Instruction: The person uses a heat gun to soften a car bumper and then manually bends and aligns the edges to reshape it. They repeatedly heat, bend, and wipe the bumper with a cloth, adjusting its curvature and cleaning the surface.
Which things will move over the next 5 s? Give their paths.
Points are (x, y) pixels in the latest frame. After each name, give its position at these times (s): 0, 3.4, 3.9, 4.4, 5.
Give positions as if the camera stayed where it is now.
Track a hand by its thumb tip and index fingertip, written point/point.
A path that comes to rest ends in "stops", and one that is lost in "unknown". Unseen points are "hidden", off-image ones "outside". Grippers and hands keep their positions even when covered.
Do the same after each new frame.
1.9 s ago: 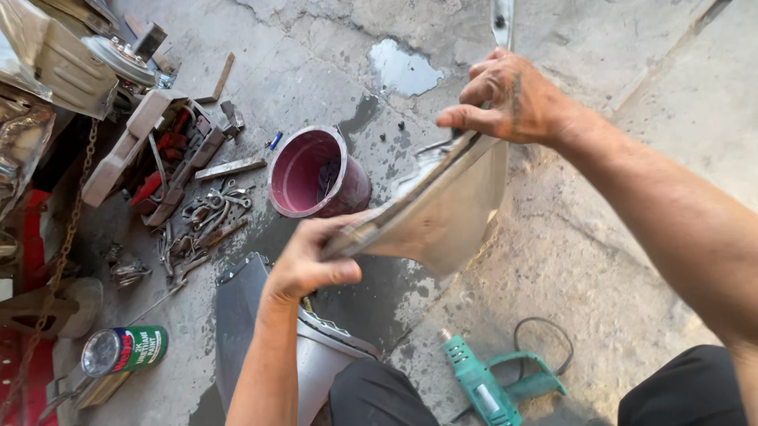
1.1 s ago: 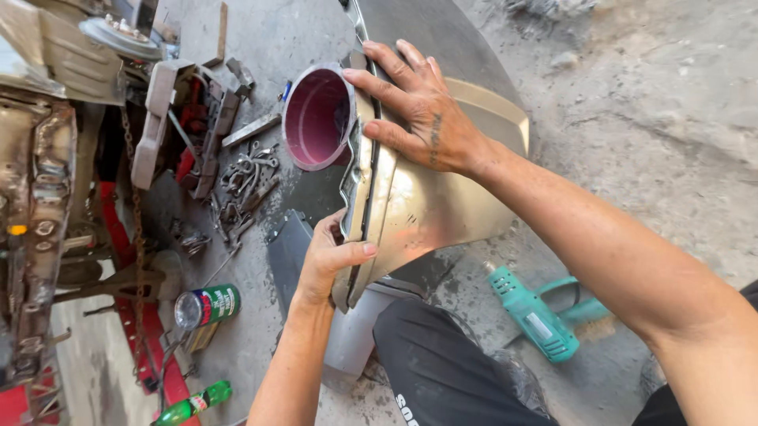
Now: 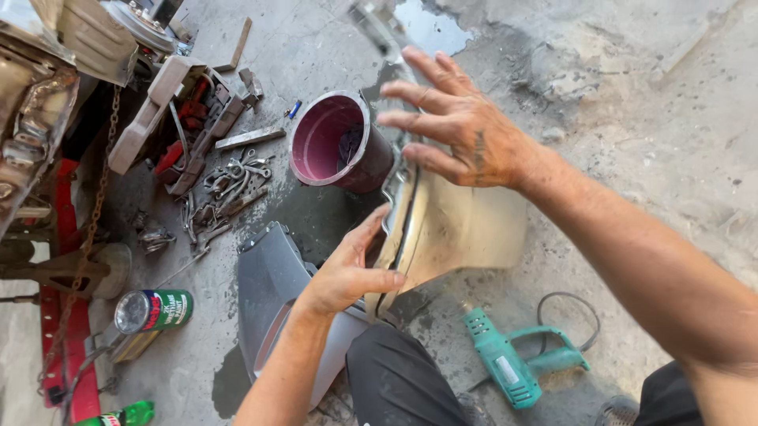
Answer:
gray car bumper section: (456, 213) (398, 227) (512, 212) (521, 218) (528, 223)
left hand: (406, 280)/(405, 206) (395, 250)/(391, 247) (423, 273)/(427, 272) (423, 275)/(424, 277) (429, 281)/(425, 282)
right hand: (410, 151)/(396, 124) (473, 265)/(442, 256) (460, 272)/(467, 267) (456, 279)/(476, 278) (458, 277)/(477, 279)

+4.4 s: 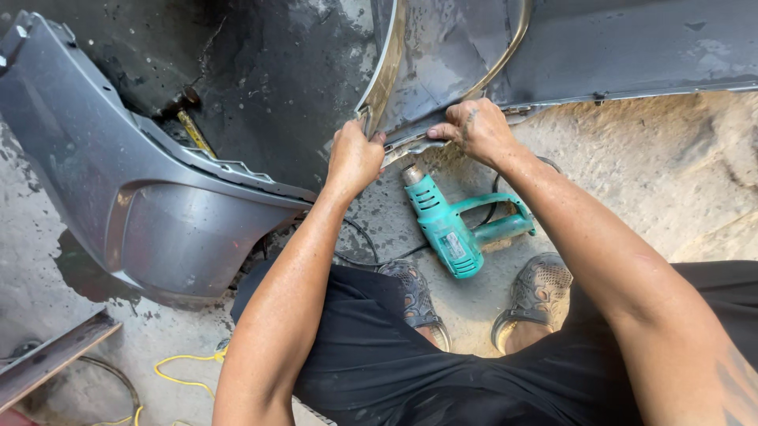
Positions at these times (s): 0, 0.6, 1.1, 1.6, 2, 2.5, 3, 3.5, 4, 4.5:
gray car bumper section: (557, 35) (553, 43) (563, 43) (536, 46) (539, 39) (559, 48) (537, 28) (528, 60) (513, 71) (508, 81)
left hand: (384, 130)/(382, 130) (390, 136)/(380, 136) (382, 139)/(368, 138) (377, 146)/(368, 139) (379, 141)/(374, 125) (370, 150)/(353, 136) (380, 159)/(369, 157) (367, 159)/(353, 146) (365, 160)/(351, 151) (367, 162)/(354, 154)
right hand: (426, 131)/(451, 129) (427, 127)/(451, 128) (429, 122)/(446, 129) (416, 117)/(444, 126) (415, 115)/(447, 125) (457, 107)/(456, 116) (466, 75)/(476, 100) (427, 129)/(444, 130) (398, 136)/(426, 142) (396, 135)/(426, 144)

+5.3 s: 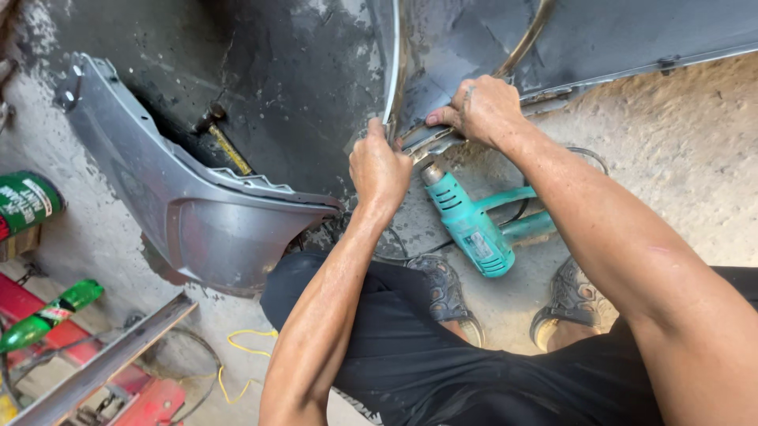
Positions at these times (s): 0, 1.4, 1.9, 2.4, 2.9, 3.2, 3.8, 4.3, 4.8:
gray car bumper section: (563, 33) hidden hidden hidden outside outside hidden hidden outside
left hand: (395, 143)/(386, 132) (245, 52)/outside outside outside outside outside outside outside (280, 49)/outside

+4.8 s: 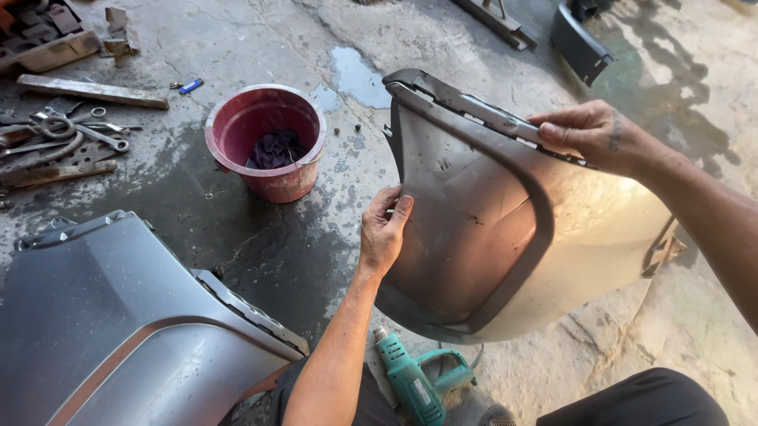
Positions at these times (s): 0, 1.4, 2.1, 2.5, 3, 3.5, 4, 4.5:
gray car bumper section: (521, 219) (535, 176) (479, 223) (457, 259) (453, 256) (448, 259) (454, 248) (459, 243)
teal heat gun: (417, 381) (417, 381) (417, 381) (417, 381) (434, 327) (477, 270) (485, 249) (508, 237)
left hand: (410, 199)/(410, 187) (428, 212)/(380, 184) (365, 250)/(355, 233) (373, 306)/(365, 268) (360, 289)/(355, 263) (350, 299)/(350, 288) (356, 296)/(353, 282) (351, 296)/(344, 289)
right hand: (546, 132)/(530, 123) (559, 117)/(558, 83) (443, 302)/(435, 291) (430, 363)/(419, 339) (440, 417)/(420, 394) (491, 334)/(475, 320) (488, 296)/(474, 291) (460, 312)/(451, 294)

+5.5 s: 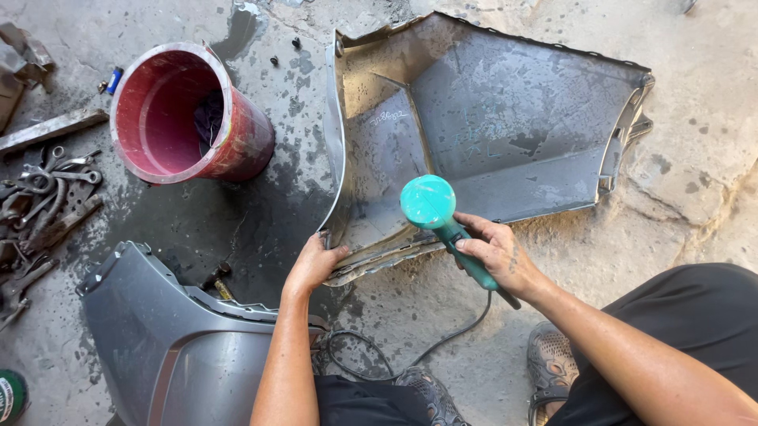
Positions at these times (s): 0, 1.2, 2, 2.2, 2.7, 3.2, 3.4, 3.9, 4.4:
gray car bumper section: (462, 136) (452, 135) (453, 146) (450, 153) (451, 152) (450, 152) (450, 151) (457, 144) (451, 151)
teal heat gun: (436, 213) (438, 206) (439, 212) (434, 218) (440, 217) (444, 216) (443, 216) (446, 212) (452, 206)
left hand: (347, 248)/(342, 239) (351, 249)/(343, 222) (344, 258)/(342, 244) (343, 258)/(340, 250) (342, 257)/(340, 250) (342, 257)/(340, 249) (341, 258)/(338, 250) (341, 258)/(339, 249) (344, 259)/(342, 239)
right hand: (461, 244)/(451, 216) (483, 232)/(468, 208) (471, 246)/(459, 219) (468, 251)/(455, 224) (469, 251)/(453, 224) (472, 247)/(456, 218) (470, 251)/(454, 224) (475, 246)/(462, 219) (489, 236)/(467, 214)

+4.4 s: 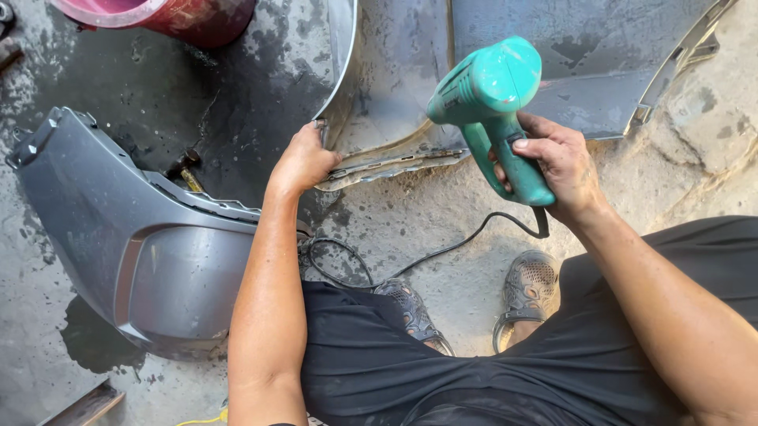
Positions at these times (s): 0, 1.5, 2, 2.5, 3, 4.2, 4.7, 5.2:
gray car bumper section: (486, 35) (461, 75) (463, 66) (455, 52) (458, 51) (476, 80) (481, 67) (475, 72)
teal heat gun: (495, 97) (485, 112) (477, 118) (467, 111) (480, 102) (402, 253) (404, 246) (404, 246)
left hand: (336, 155)/(335, 132) (335, 155)/(335, 132) (334, 154)/(333, 130) (333, 152)/(338, 125) (329, 151)/(338, 122) (332, 156)/(333, 119) (346, 159)/(339, 136) (341, 169)/(348, 150)
right hand: (518, 146)/(494, 117) (515, 158)/(495, 129) (514, 156)/(491, 131) (504, 152)/(482, 124) (515, 149)/(490, 124) (445, 277)/(420, 257) (422, 111)/(433, 126) (425, 124)/(438, 138)

